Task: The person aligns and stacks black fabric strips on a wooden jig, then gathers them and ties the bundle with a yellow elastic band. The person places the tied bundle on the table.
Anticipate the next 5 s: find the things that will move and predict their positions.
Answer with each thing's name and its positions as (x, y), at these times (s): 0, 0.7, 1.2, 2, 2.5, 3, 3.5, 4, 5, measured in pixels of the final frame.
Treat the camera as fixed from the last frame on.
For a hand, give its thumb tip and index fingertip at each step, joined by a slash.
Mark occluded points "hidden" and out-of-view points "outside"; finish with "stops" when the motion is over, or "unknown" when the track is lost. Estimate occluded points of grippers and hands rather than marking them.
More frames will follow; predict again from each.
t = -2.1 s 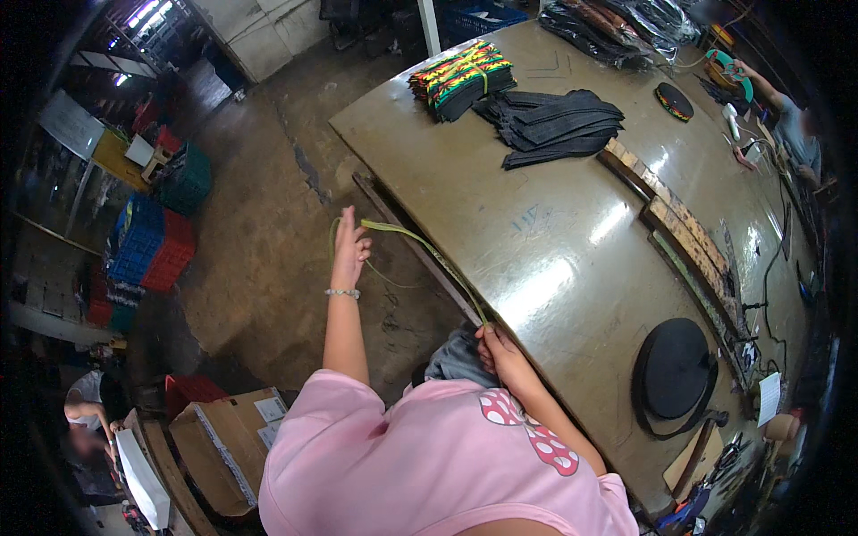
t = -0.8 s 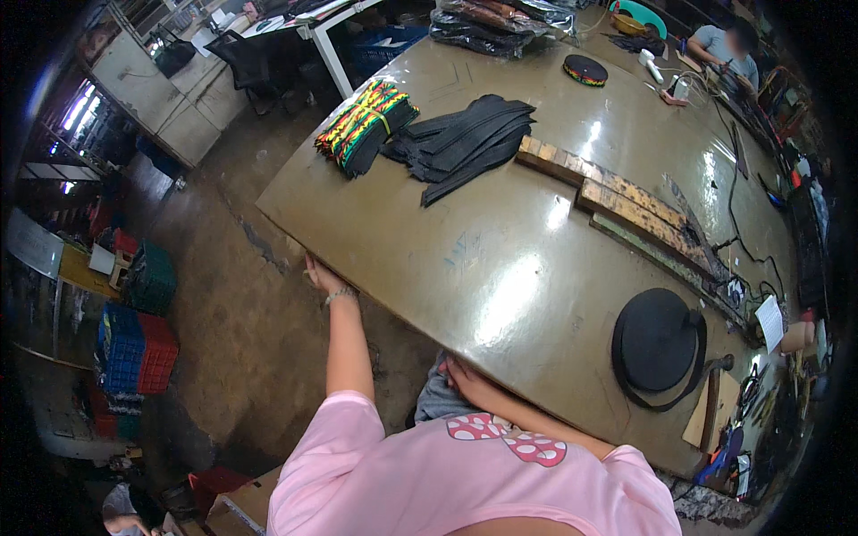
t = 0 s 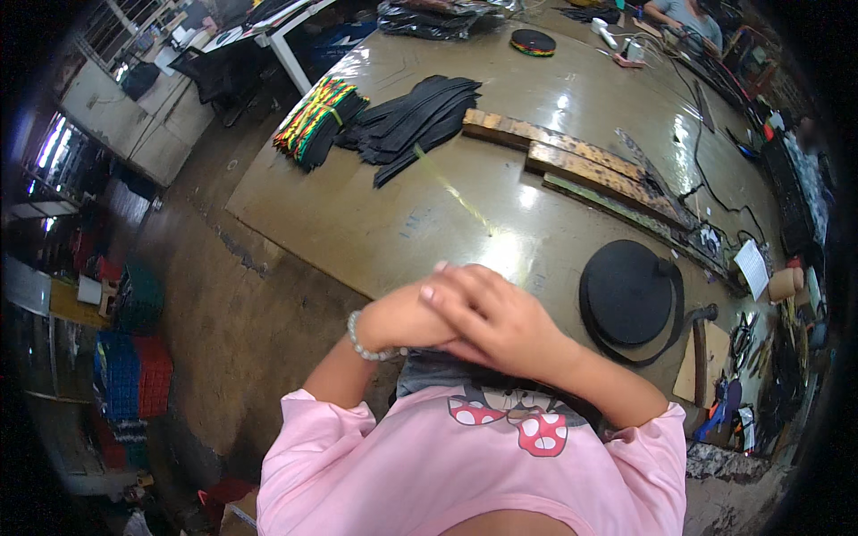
bundle of black fabric strips: (409, 123) (409, 123) (405, 126) (437, 253) (473, 280) (474, 291) (489, 262) (451, 162) (508, 169)
yellow elastic band: (459, 198) (522, 272) (580, 242) (666, 305) (555, 209) (505, 225) (558, 200) (529, 241) (507, 235)
left hand: (483, 312)/(487, 302) (427, 141)/(423, 71) (412, 138)/(410, 88) (426, 274)/(466, 203) (456, 293)/(495, 251) (456, 299)/(493, 264) (465, 283)/(496, 224) (465, 169)/(480, 172) (503, 199)/(502, 160)
right hand: (454, 331)/(441, 291) (537, 290)/(537, 296) (583, 238)/(567, 246) (719, 302)/(710, 283) (503, 230)/(499, 234) (489, 259)/(482, 265) (520, 226)/(506, 232) (538, 218)/(526, 219) (517, 185)/(514, 176)

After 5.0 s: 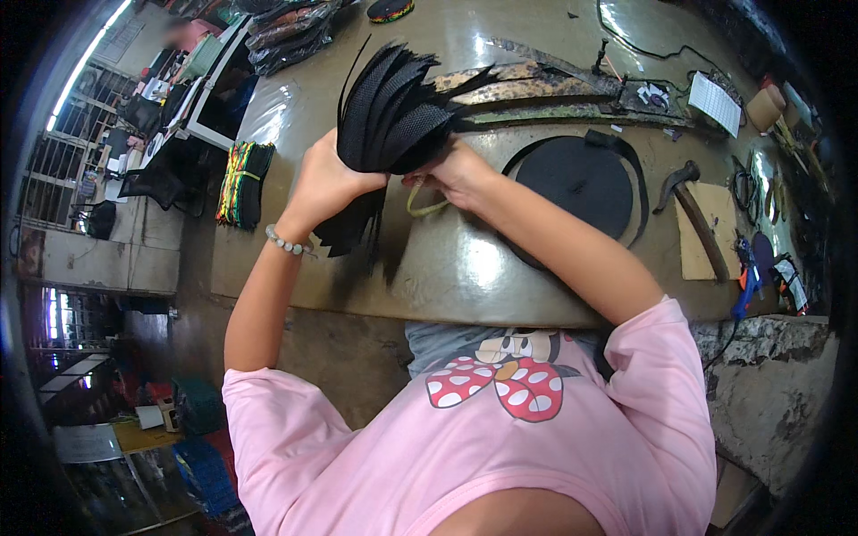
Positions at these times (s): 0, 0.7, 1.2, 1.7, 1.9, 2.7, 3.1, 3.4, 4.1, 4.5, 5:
bundle of black fabric strips: (379, 145) (373, 158) (364, 168) (351, 175) (351, 167) (365, 145) (378, 202) (351, 173) (376, 162) (395, 192) (410, 203)
yellow elastic band: (417, 201) (353, 238) (427, 264) (453, 244) (454, 231) (383, 207) (365, 191) (320, 189) (372, 193) (395, 188) (405, 187)
left hand: (384, 175)/(370, 141) (366, 168)/(357, 153) (367, 186)/(364, 158) (358, 196)/(363, 165) (354, 190)/(364, 161) (364, 168)/(345, 144) (368, 207)/(369, 174) (342, 206)/(311, 148) (365, 174)/(358, 163) (394, 198)/(391, 177) (378, 211)/(395, 163)
right hand: (400, 153)/(395, 145) (365, 270)/(349, 258) (403, 212)/(427, 201) (386, 173)/(387, 169) (374, 169)/(375, 172) (381, 210)/(369, 211) (352, 141)/(368, 132) (400, 144)/(384, 138) (381, 236)/(388, 234) (393, 161)/(405, 154) (407, 172)/(422, 181)

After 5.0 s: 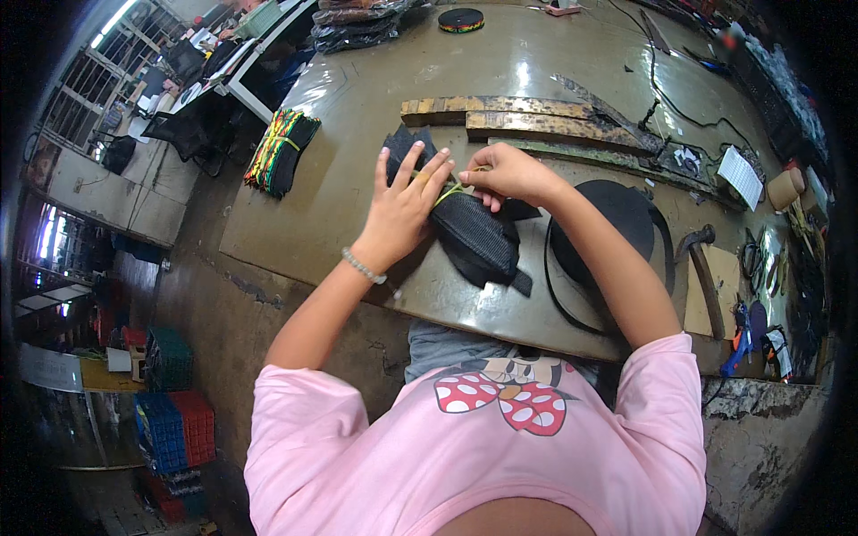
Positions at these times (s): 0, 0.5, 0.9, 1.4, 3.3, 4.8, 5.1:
bundle of black fabric strips: (453, 208) (434, 216) (435, 219) (446, 216) (468, 210) stops
yellow elastic band: (452, 192) (425, 203) (433, 209) (433, 212) (468, 197) (454, 200) (457, 206)
left hand: (419, 208)/(449, 166) (417, 195)/(404, 193) (422, 207)/(409, 206) (431, 199)/(434, 204) (466, 202)/(460, 201) (448, 207)/(449, 202) (440, 215)/(435, 206)
right hand: (457, 178)/(468, 190) (427, 186)/(435, 191) (428, 182)/(433, 191) (441, 207)/(439, 195) (462, 180)/(468, 181) (466, 197)/(467, 193) (483, 195)/(485, 189)

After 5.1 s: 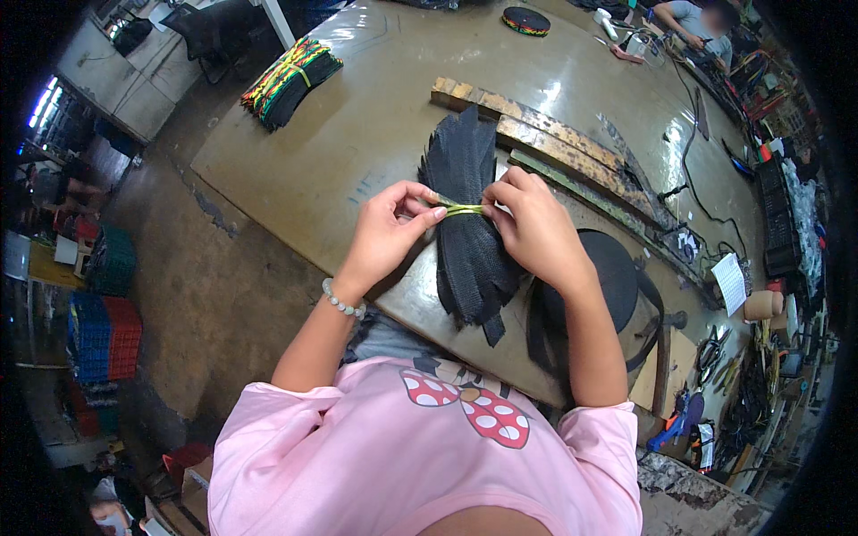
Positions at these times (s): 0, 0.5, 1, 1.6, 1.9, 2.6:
bundle of black fabric strips: (468, 217) (473, 216) (340, 69) (338, 99) (336, 102) (334, 111)
yellow elastic band: (461, 209) (471, 207) (325, 72) (332, 101) stops
bundle of red, yellow and green striped straps: (291, 82) (291, 82) (291, 82) (291, 82) (291, 82) (315, 110)
left hand: (440, 212)/(437, 199) (440, 206)/(430, 189) (358, 92)/(322, 29) (327, 126)/(331, 72) (339, 136)/(331, 82) (305, 88)/(305, 100)
right hand: (493, 208)/(497, 202) (501, 204)/(518, 213) (461, 248)/(448, 212) (457, 257)/(452, 229) (440, 256)/(442, 240) (325, 110)/(377, 130)

